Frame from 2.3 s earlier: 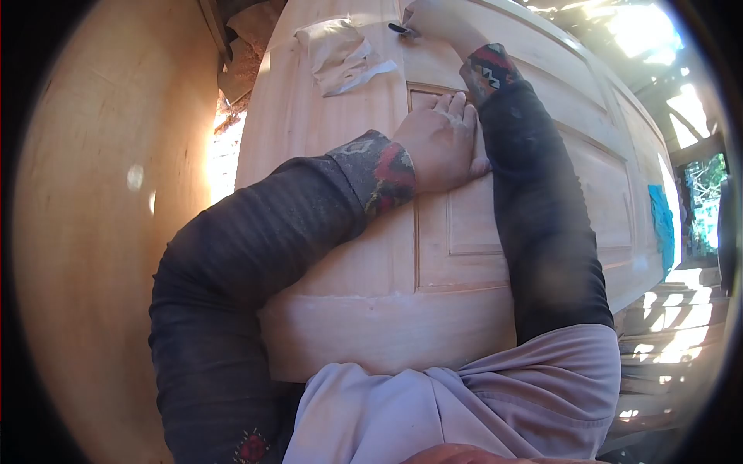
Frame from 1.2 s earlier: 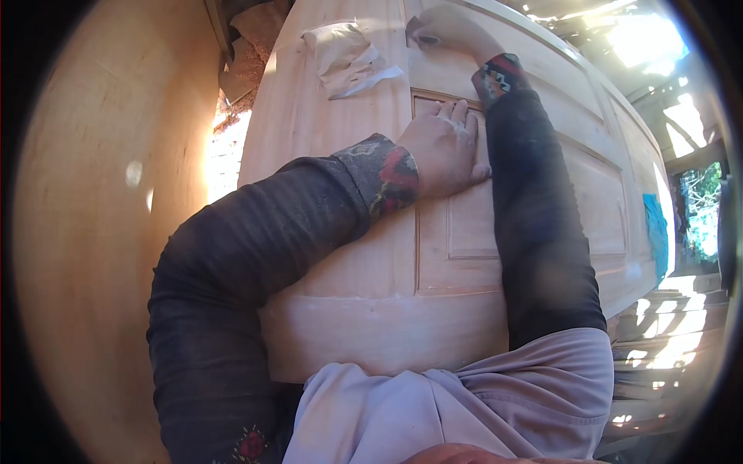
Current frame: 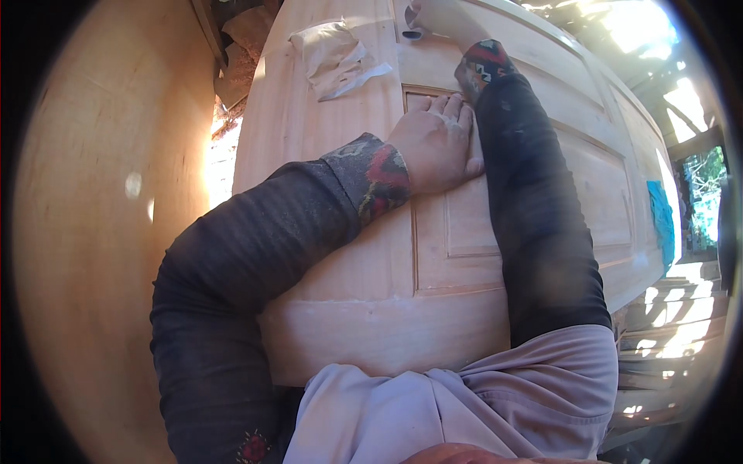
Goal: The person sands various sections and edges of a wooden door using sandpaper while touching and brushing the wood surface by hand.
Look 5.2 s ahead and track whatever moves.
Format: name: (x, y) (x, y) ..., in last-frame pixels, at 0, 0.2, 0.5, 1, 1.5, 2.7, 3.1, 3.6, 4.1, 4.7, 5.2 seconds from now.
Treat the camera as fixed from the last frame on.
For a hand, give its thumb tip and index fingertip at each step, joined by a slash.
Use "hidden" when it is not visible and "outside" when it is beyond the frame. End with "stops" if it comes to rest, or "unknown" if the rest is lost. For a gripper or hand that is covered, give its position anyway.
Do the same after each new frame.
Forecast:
folded brown and blue sandpaper: (413, 24) (415, 23) (409, 25) (413, 26) (457, 23) (406, 40) (406, 35) (411, 43) (407, 38) (397, 37) (444, 28)
right hand: (422, 24)/(425, 21) (421, 30)/(422, 26) (408, 17)/(414, 15) (405, 28)/(422, 23) (447, 5)/(452, 9) (405, 25)/(416, 30) (402, 27)/(413, 29) (404, 36)/(414, 35) (395, 34)/(409, 29) (380, 42)/(409, 30) (434, 33)/(444, 15)

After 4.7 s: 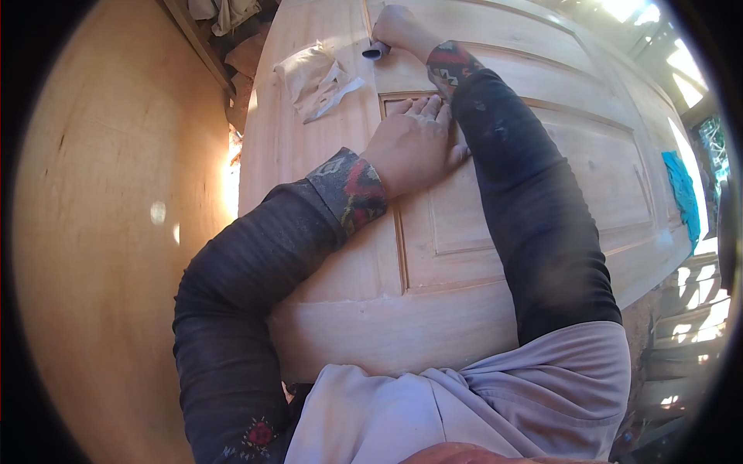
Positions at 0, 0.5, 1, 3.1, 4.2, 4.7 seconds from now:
folded brown and blue sandpaper: (376, 49) (407, 32) (395, 47) hidden (574, 239) (574, 237)
left hand: (462, 145)/(447, 102) (464, 145)/(443, 105) (462, 146)/(441, 105) (449, 136)/(437, 115) unknown
right hand: (361, 57)/(386, 39) (400, 39)/(404, 20) (387, 35)/(387, 37) (516, 103)/(523, 105) (576, 221)/(575, 221) (579, 217)/(578, 218)

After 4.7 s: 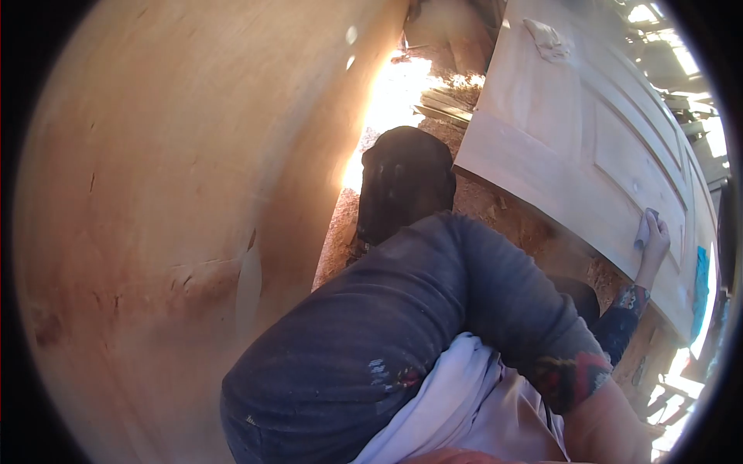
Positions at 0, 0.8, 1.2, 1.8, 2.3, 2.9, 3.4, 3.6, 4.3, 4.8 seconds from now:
folded brown and blue sandpaper: (644, 227) (645, 229) (646, 230) (645, 231) (635, 215) (591, 193) (559, 184) (537, 169) (510, 85) (511, 138)
left hand: outside outside (595, 412)/(612, 396) (530, 164)/(526, 121) (518, 151)/(512, 113) (534, 246)/(549, 193) (560, 242)/(560, 165) (538, 192)/(547, 160) (511, 110)/(511, 94) (516, 150)/(512, 134)
right hand: (652, 213)/(649, 218) (652, 214)/(651, 220) (651, 215)/(653, 223) (651, 214)/(652, 221) (650, 200)/(647, 201) (604, 185)/(600, 172) (575, 187)/(562, 174) (553, 186)/(544, 180) (580, 178)/(590, 175) (583, 179)/(593, 176)

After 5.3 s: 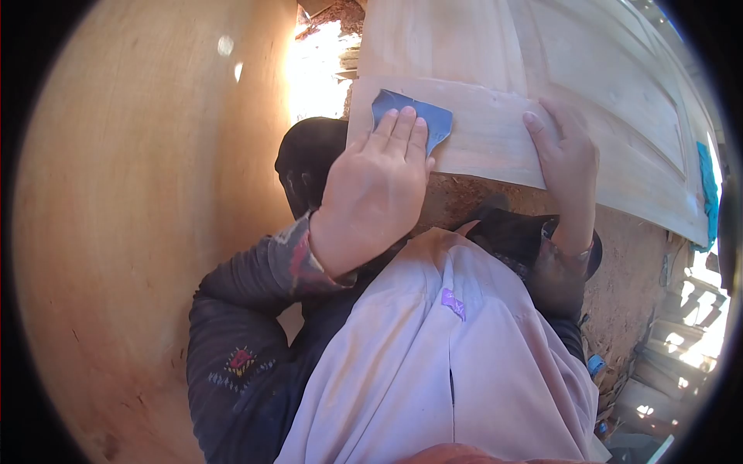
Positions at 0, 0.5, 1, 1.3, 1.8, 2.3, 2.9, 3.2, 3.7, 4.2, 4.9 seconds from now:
folded brown and blue sandpaper: (412, 118) (372, 66) (360, 41) outside (384, 0) outside outside (373, 12) outside outside (424, 104)
left hand: (421, 145)/(415, 114) (383, 85)/(368, 78) (359, 48)/(355, 69) (366, 7)/(361, 30) (396, 16)/(384, 7) outside outside (382, 20)/(371, 25) outside (380, 10)/(372, 8) (433, 124)/(419, 102)

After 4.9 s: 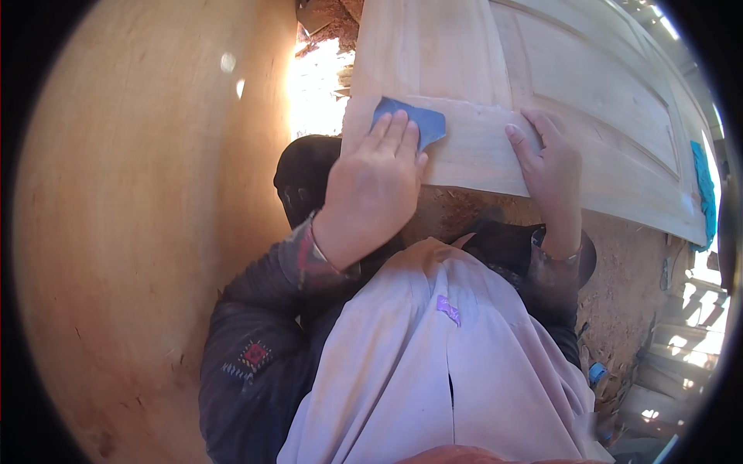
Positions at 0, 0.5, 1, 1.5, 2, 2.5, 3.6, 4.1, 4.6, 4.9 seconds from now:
folded brown and blue sandpaper: (410, 122) (384, 102) (388, 100) (476, 139) (517, 135) (509, 125) (390, 64) (395, 66) (386, 68) (391, 63)
left hand: (418, 141)/(405, 120) (394, 120)/(382, 101) (394, 117)/(386, 96) (472, 188)/(484, 157) (435, 147)/(402, 98) (404, 139)/(373, 96) (363, 116)/(389, 99) (361, 111)/(387, 97) (308, 92)/(392, 90) (303, 93)/(392, 91)
right hand: (516, 127)/(529, 114) (515, 128)/(527, 116) (514, 128)/(528, 115) (493, 170)/(491, 141) (519, 148)/(532, 145) (508, 127)/(517, 112) (373, 77)/(400, 68) (369, 72)/(397, 67) (368, 76)/(402, 67) (371, 74)/(404, 68)

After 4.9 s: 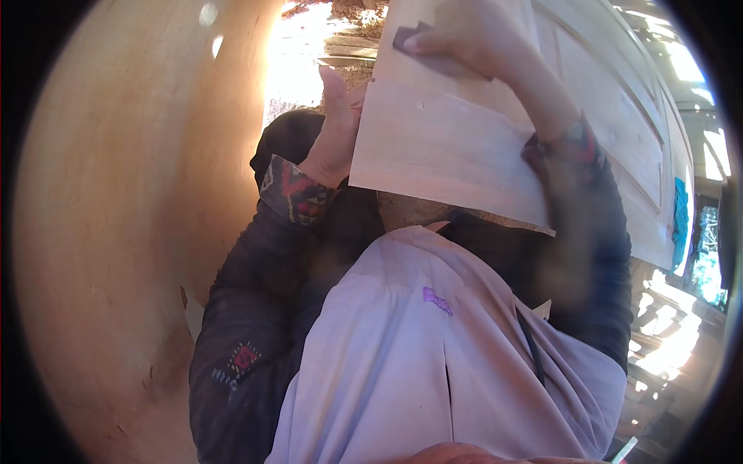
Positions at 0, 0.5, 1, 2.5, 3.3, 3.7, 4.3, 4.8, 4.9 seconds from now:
folded brown and blue sandpaper: (430, 50) (404, 94) (420, 66) (475, 51) (456, 110) (508, 81) (509, 40) (507, 127) (484, 112)
left hand: (315, 65)/(420, 81) (320, 66)/(419, 84) (320, 66)/(417, 83) (318, 65)/(415, 92) (382, 73)/(390, 46) (455, 152)/(447, 88) (419, 142)/(421, 88) (372, 98)/(381, 98) (364, 93)/(402, 99)
right hand: (405, 57)/(440, 58) (381, 67)/(417, 57) (390, 47)/(424, 46) (435, 43)/(470, 55) (439, 79)/(467, 69) (484, 74)/(506, 69) (500, 33)/(524, 34) (520, 140)/(512, 119) (499, 126)/(486, 106)

